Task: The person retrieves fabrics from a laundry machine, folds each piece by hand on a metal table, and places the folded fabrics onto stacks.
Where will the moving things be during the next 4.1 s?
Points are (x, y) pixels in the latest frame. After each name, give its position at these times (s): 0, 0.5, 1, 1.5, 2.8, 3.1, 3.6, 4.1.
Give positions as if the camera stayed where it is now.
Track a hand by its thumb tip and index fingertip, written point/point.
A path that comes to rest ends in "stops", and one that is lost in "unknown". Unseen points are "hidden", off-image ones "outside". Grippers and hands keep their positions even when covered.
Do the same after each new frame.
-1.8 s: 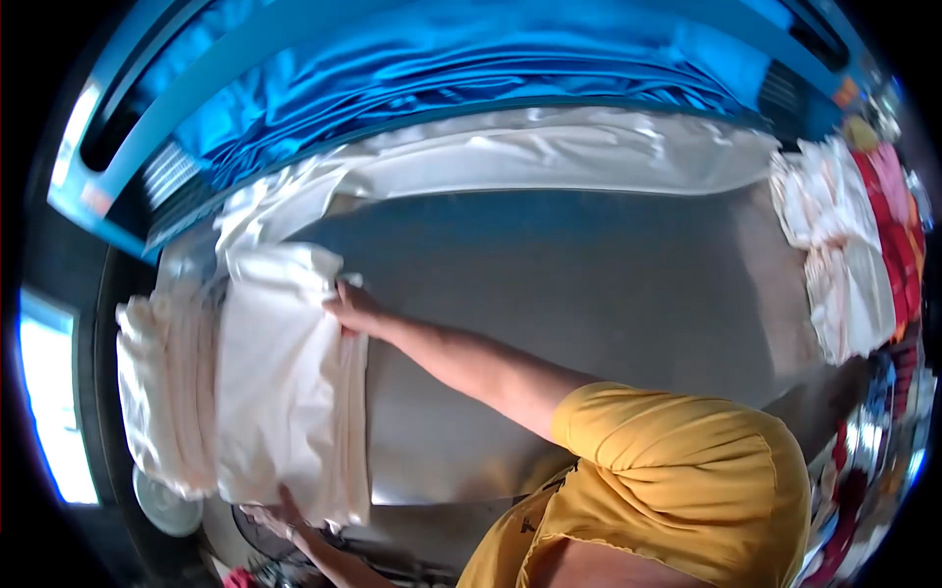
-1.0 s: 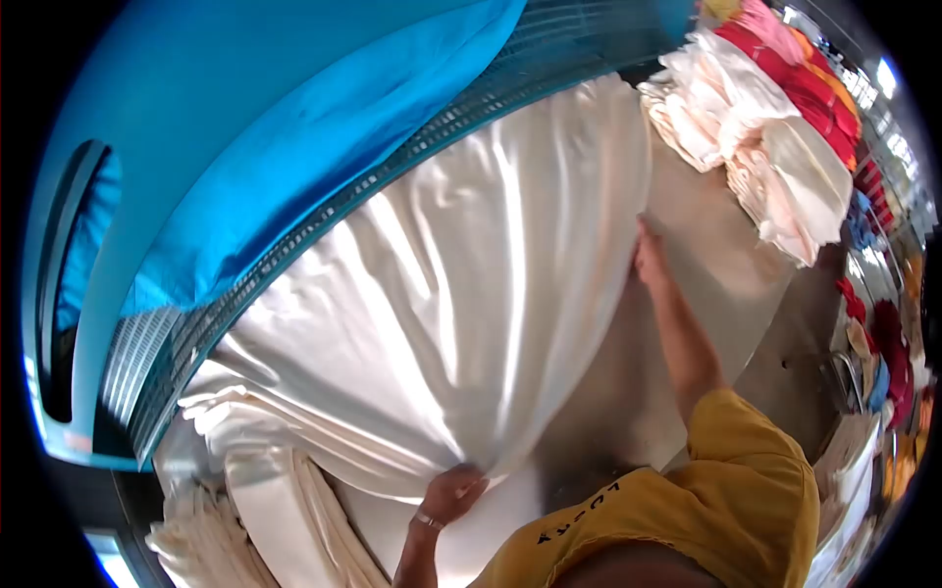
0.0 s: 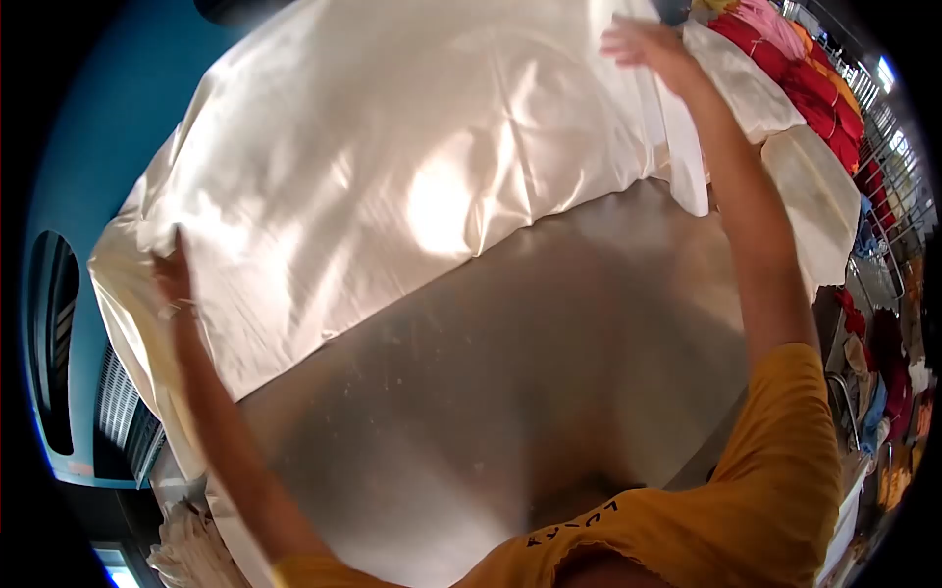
large white satin cloth: (397, 162) (416, 222) (457, 415) (457, 436) (486, 440) (530, 487) (872, 497) (828, 516)
left hand: (179, 258)/(171, 236) (388, 377)/(387, 379) (445, 549)/(447, 544) (323, 516)/(313, 507) (435, 581)/(427, 564) (507, 560)/(496, 532) (866, 508)/(864, 495) (809, 481)/(817, 465)
right hand: (623, 26)/(609, 22) (601, 234)/(572, 244) (759, 270)/(769, 245) (453, 518)/(423, 491) (612, 451)/(587, 440) (618, 510)/(623, 465) unknown

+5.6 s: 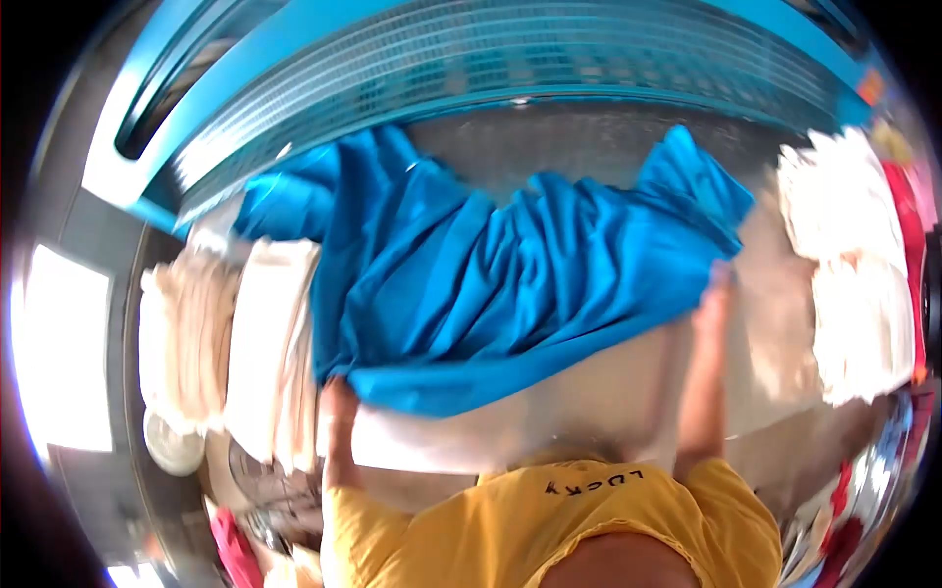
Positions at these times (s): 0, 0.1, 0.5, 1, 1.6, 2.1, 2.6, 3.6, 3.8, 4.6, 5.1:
stack of folded white cloths: (275, 353) (275, 353) (275, 353) (275, 353) (275, 353) (275, 353) (275, 353) (275, 353) (279, 348) (454, 457) outside
blue satin cloth: (493, 279) (523, 290) (609, 286) (534, 267) (581, 291) (470, 438) outside outside stops
left hand: (351, 384)/(353, 381) (408, 392)/(409, 382) (695, 392)/(709, 348) (359, 261)/(339, 266) (615, 420)/(600, 378) (454, 523)/(444, 511) unknown
right hand: (721, 273)/(718, 261) (799, 317)/(810, 305) (851, 275)/(864, 262) (713, 367)/(731, 358) (649, 281)/(649, 253) (547, 314)/(550, 300) outside (328, 303)/(347, 302) (311, 257)/(341, 248) (495, 510)/(506, 490) unknown

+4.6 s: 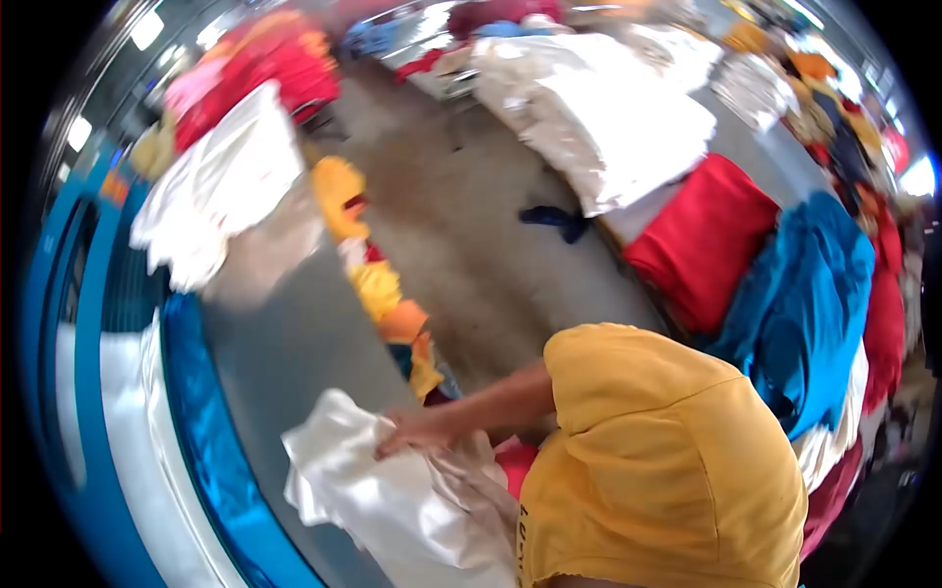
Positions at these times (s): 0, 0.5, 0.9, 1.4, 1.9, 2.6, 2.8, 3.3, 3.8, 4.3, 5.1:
stack of folded white cloths: (405, 500) (621, 64) (610, 99) (543, 126) hidden hidden hidden hidden hidden hidden hidden
blue satin cloth: (213, 448) (213, 448) (213, 448) (213, 448) (221, 545) (188, 438) (165, 438) (242, 448) (300, 491) (299, 533) (414, 522)
left hand: (361, 509)/(356, 495) (561, 128)/(550, 124) (605, 131)/(597, 140) (303, 498)/(287, 501) (370, 521)/(367, 520) outside outside (327, 485)/(309, 498) outside outside (500, 501)/(530, 515)
right hand: (381, 461)/(376, 455) (699, 60)/(694, 52) (651, 83)/(655, 67) (540, 85)/(541, 69) (236, 369)/(249, 373) (270, 161)/(270, 167) (171, 210)/(178, 218) (268, 226)/(272, 239) (184, 322)/(194, 313) (303, 353)/(296, 338) (279, 503)/(284, 500)

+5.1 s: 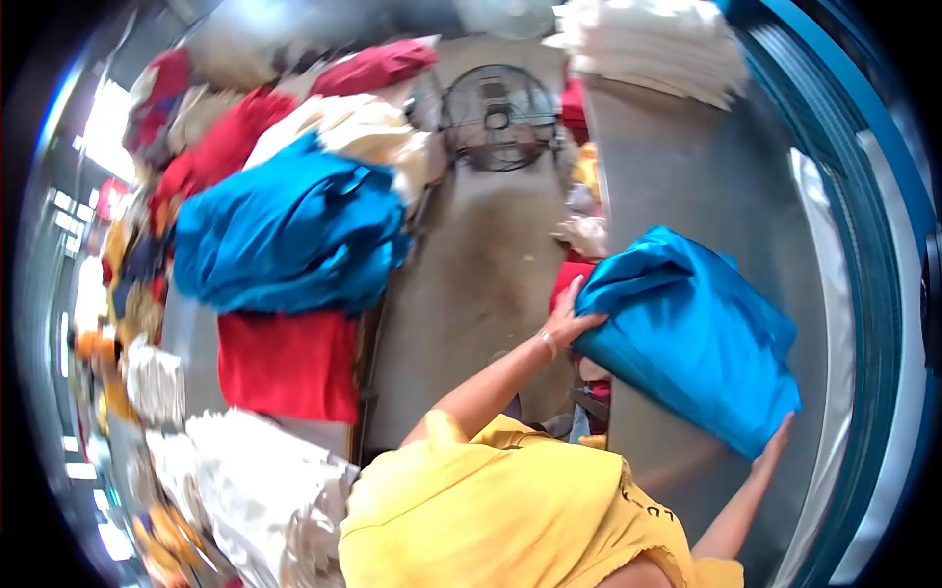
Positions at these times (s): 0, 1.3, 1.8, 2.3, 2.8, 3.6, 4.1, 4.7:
blue satin cloth: (692, 338) (374, 208) stops
white satin cloth: (832, 353) (832, 353) (832, 353) (800, 387) (753, 408) (745, 467) (741, 400) (747, 404)

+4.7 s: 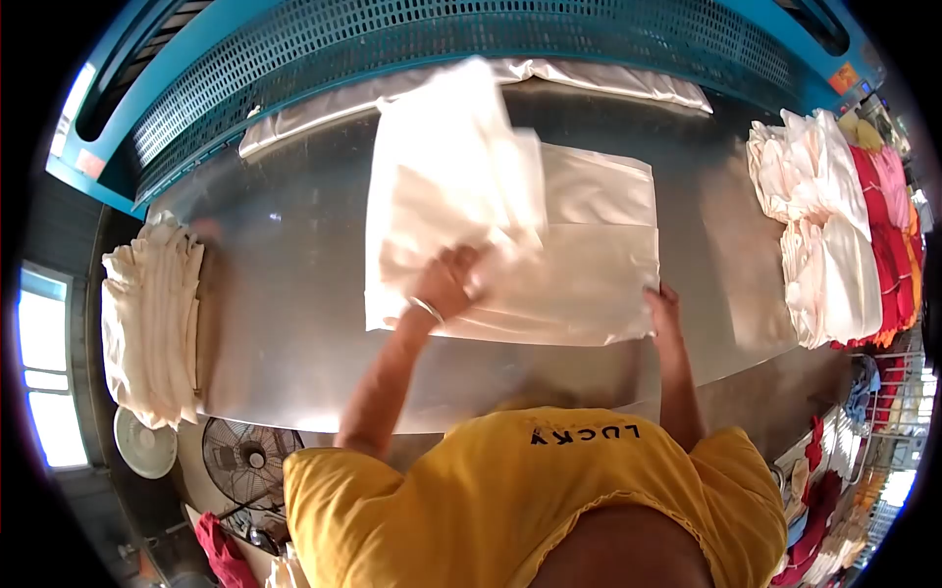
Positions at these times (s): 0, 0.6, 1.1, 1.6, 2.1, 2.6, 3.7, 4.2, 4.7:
white satin cloth: (508, 235) (434, 237) (235, 302) (230, 313) stops
white satin cloth: (508, 73) (508, 73) (508, 73) (508, 73) (522, 63) (547, 209) (518, 206) (406, 315) (159, 353)
left hand: (485, 290)/(482, 244) (403, 311)/(395, 311) (212, 371)/(207, 373) (380, 129)/(383, 114) (405, 236)/(417, 229) (387, 331)/(392, 322) (462, 255)/(462, 232) (429, 347)/(416, 346) (225, 363)/(219, 349)
right hand: (647, 286)/(646, 280) (510, 183)/(510, 194) (232, 245)/(234, 251) (541, 178)/(545, 168) (612, 189)/(616, 191) (757, 284)/(752, 275) (651, 283)/(654, 274) (593, 216)/(583, 216) (285, 172)/(291, 180)

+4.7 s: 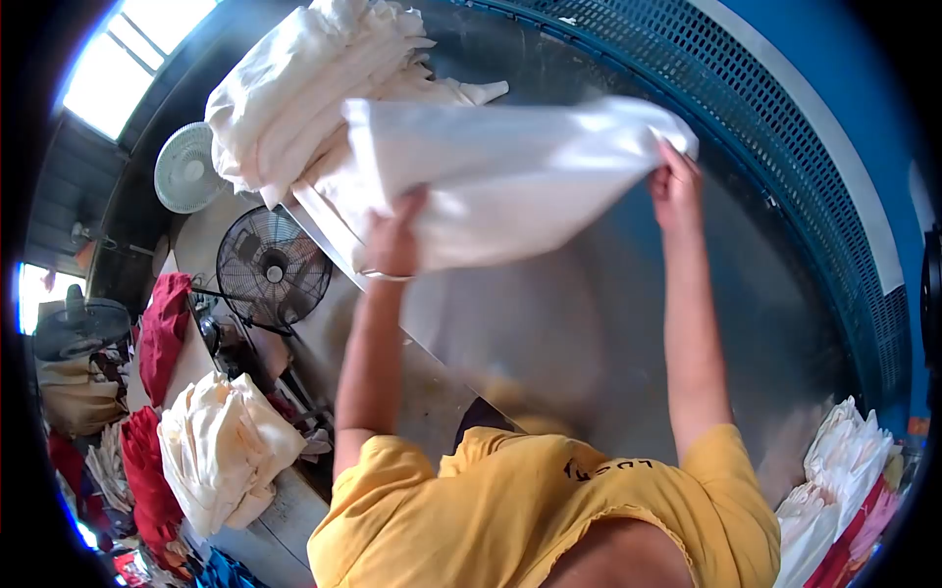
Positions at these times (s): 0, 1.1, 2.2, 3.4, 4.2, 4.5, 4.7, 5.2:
white satin cloth: (508, 179) (377, 147) (377, 147) (377, 147) (377, 147) hidden hidden hidden
white satin cloth: (824, 132) hidden (759, 330) (734, 355) (665, 305) (428, 119) (411, 141) (508, 118)
left hand: (418, 214)/(429, 195) (719, 134)/(718, 122) (502, 306)/(514, 306) (659, 257)/(666, 250) (606, 297)/(605, 297) (332, 196)/(331, 183) (313, 211)/(285, 197) (708, 173)/(718, 169)
right hand: (665, 147)/(663, 157) (760, 320)/(763, 315) (772, 376)/(758, 381) (713, 471)/(713, 469) (746, 264)/(743, 255) (570, 88)/(568, 88) (507, 124)/(504, 132) (750, 357)/(756, 354)

